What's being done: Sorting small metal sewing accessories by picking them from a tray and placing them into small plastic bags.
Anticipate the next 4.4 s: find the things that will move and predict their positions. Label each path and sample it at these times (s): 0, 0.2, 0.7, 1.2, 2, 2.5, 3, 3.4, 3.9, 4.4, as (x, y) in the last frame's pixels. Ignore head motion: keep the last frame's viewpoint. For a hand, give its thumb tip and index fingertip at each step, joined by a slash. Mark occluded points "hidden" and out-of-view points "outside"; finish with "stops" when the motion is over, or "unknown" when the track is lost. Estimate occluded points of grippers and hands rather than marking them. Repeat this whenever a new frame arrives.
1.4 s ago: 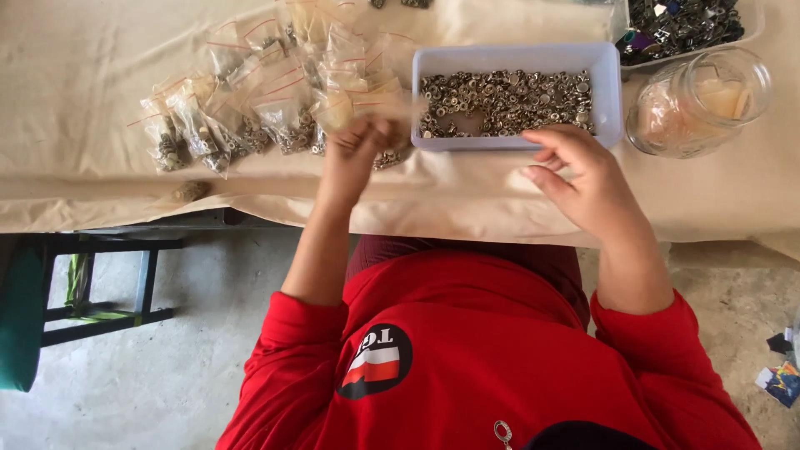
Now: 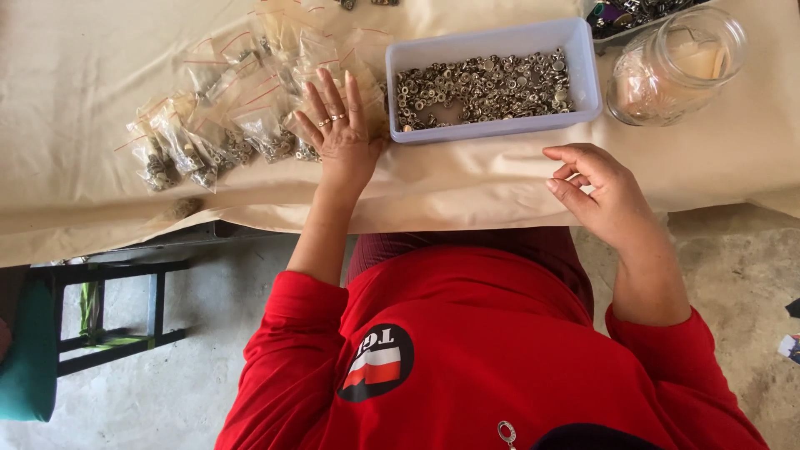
small zip bag filled with metal fasteners: (354, 100) (353, 103) (351, 109) (349, 117) stops
small clear zip bag: hidden hidden hidden hidden hidden (715, 33) (779, 49) (548, 151) (520, 155) (512, 169)
left hand: (388, 142)/(347, 78) (389, 136)/(348, 86) (429, 175)/(392, 105) (451, 373)/(527, 323) (452, 382)/(551, 355) (536, 251)/(572, 220) (548, 205)/(562, 149) (538, 169)/(550, 128) (519, 159)/(518, 152) (515, 175)/(518, 160)
right hand: (553, 185)/(547, 153) (556, 188)/(550, 158) (555, 203)/(547, 173) (727, 65)/(724, 44) (655, 73)/(658, 66) (753, 14)/(746, 24) (777, 21)/(766, 46) (567, 127)/(562, 145) (537, 163)/(539, 142) (529, 166)/(526, 171)

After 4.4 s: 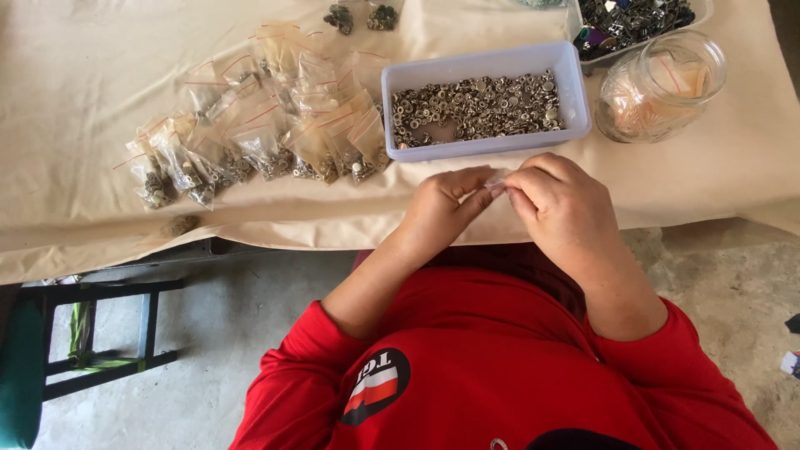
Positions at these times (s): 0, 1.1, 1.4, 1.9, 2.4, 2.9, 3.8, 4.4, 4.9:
small clear zip bag: (498, 183) (456, 169) (428, 93) (454, 87) (460, 92) (462, 91) stops
left hand: (501, 189)/(504, 175) (457, 186)/(473, 155) (438, 109)/(429, 66) (466, 100)/(457, 59) (471, 104)/(465, 67) stops
right hand: (514, 180)/(511, 184) (505, 120)/(498, 126) (466, 136)/(479, 84) (492, 117)/(484, 115) (496, 71)/(494, 65) (485, 58)/(483, 55) (488, 72)/(481, 54) stops

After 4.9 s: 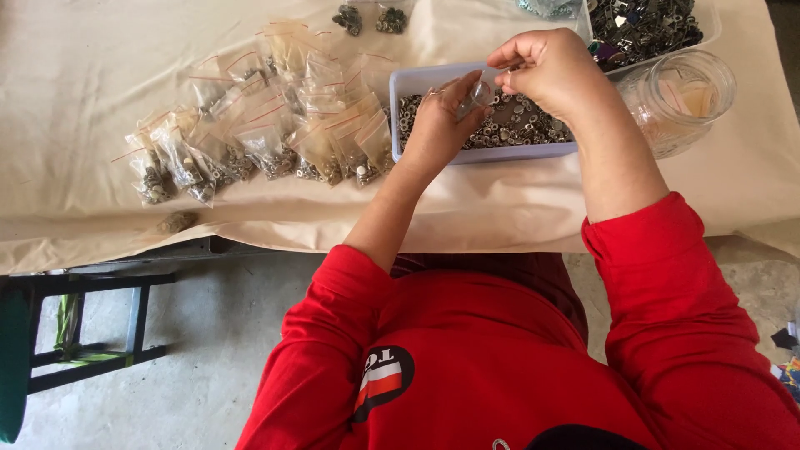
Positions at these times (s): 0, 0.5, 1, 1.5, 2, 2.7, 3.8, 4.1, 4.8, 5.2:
handful of small metal fasteners: (508, 71) (506, 70) (514, 67) (523, 64) (531, 61) (510, 69) hidden hidden hidden hidden
pinch of small metal fasteners: hidden hidden hidden hidden hidden hidden hidden hidden (514, 86) (498, 77)
right hand: (504, 80)/(491, 65) (505, 80)/(489, 63) (499, 65)/(492, 51) (504, 66)/(490, 55) (536, 47)/(529, 34) (504, 76)/(489, 62) (512, 55)/(495, 40) (504, 60)/(493, 47) (515, 91)/(512, 89) (502, 75)/(502, 75)

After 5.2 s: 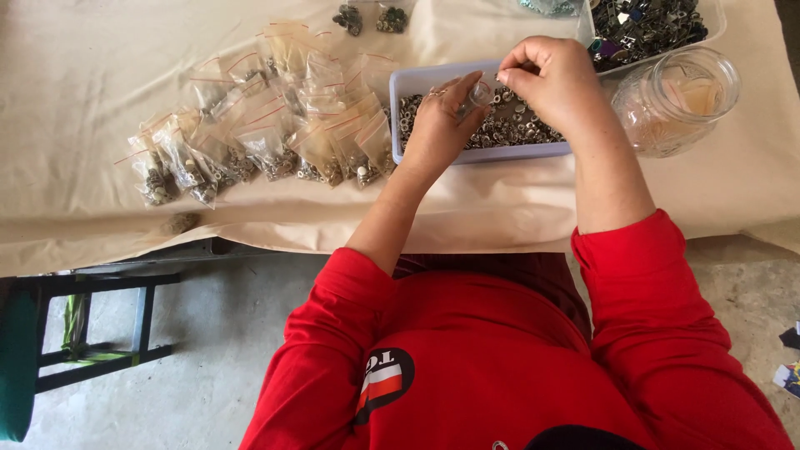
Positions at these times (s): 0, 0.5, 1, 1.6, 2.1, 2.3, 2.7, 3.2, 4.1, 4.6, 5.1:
pinch of small metal fasteners: (499, 76) (512, 66) hidden hidden hidden hidden hidden hidden hidden hidden hidden
pinch of small metal fasteners: hidden hidden hidden hidden hidden hidden (517, 74) (531, 71) (491, 75) (487, 78) hidden
right hand: (503, 74)/(503, 74) (506, 73)/(502, 66) (501, 71)/(490, 67) (496, 71)/(492, 64) (489, 141)/(476, 126) (491, 126)/(490, 123) (516, 87)/(520, 77) (530, 81)/(533, 67) (498, 76)/(490, 70) (499, 81)/(486, 74) (514, 67)/(508, 61)

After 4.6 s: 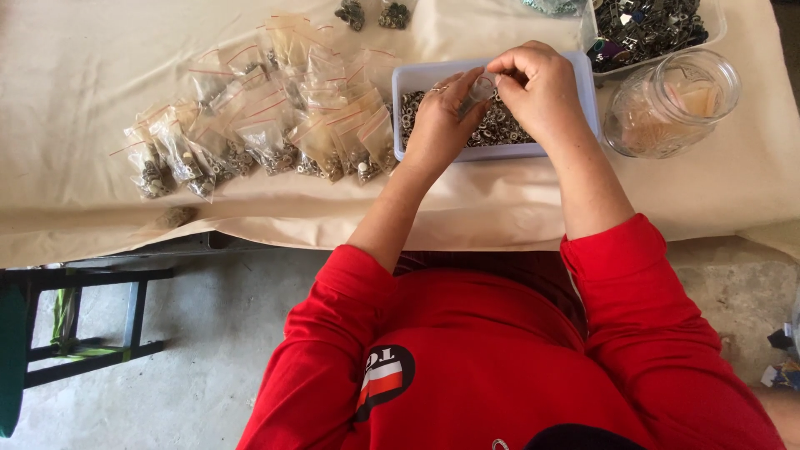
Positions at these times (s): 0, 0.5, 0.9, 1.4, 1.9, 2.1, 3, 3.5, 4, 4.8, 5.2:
pinch of small metal fasteners: hidden hidden hidden (513, 99) (510, 74) (501, 77) (499, 79) hidden hidden hidden hidden
right hand: (503, 78)/(490, 70) (518, 64)/(513, 58) (524, 134)/(541, 123) (516, 108)/(514, 105) (517, 77)/(518, 77) (507, 82)/(508, 80) (508, 81)/(506, 82) (511, 72)/(506, 70) (502, 68)/(499, 68) (500, 137)/(492, 136) (501, 142)/(494, 144)

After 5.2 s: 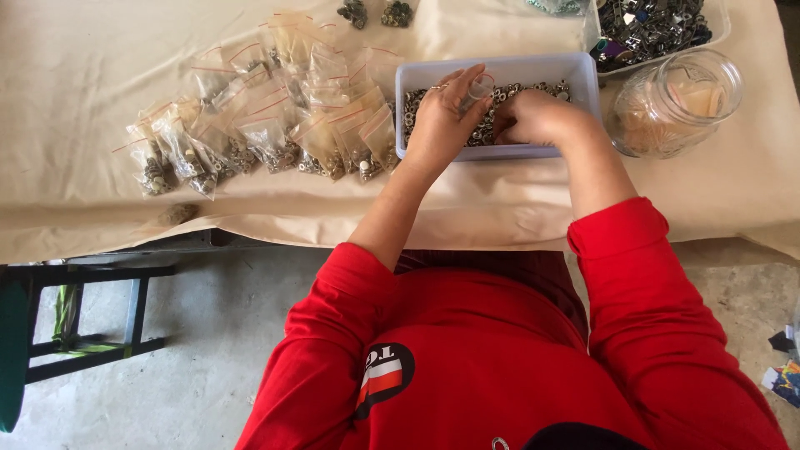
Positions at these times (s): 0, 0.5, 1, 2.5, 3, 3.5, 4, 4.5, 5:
small clear zip bag: (478, 90) (480, 93) (481, 92) (481, 94) (481, 94) (481, 95) (462, 74) (469, 81) (481, 95)
pinch of small metal fasteners: hidden (529, 75) (507, 77) (522, 86) (508, 86) hidden hidden hidden hidden
left hand: (486, 101)/(482, 67) (489, 103)/(485, 69) (489, 105)/(485, 70) (490, 105)/(486, 69) (490, 106)/(485, 71) (490, 106)/(486, 70) (475, 88)/(461, 52) (480, 92)/(469, 56) (490, 107)/(484, 70)
right hand: (503, 141)/(496, 143) (526, 76)/(528, 70) (504, 65)/(506, 57) (521, 75)/(519, 73) (505, 73)/(501, 69) (504, 62)/(499, 60) (486, 123)/(478, 108) (501, 114)/(499, 111) (521, 62)/(520, 55)

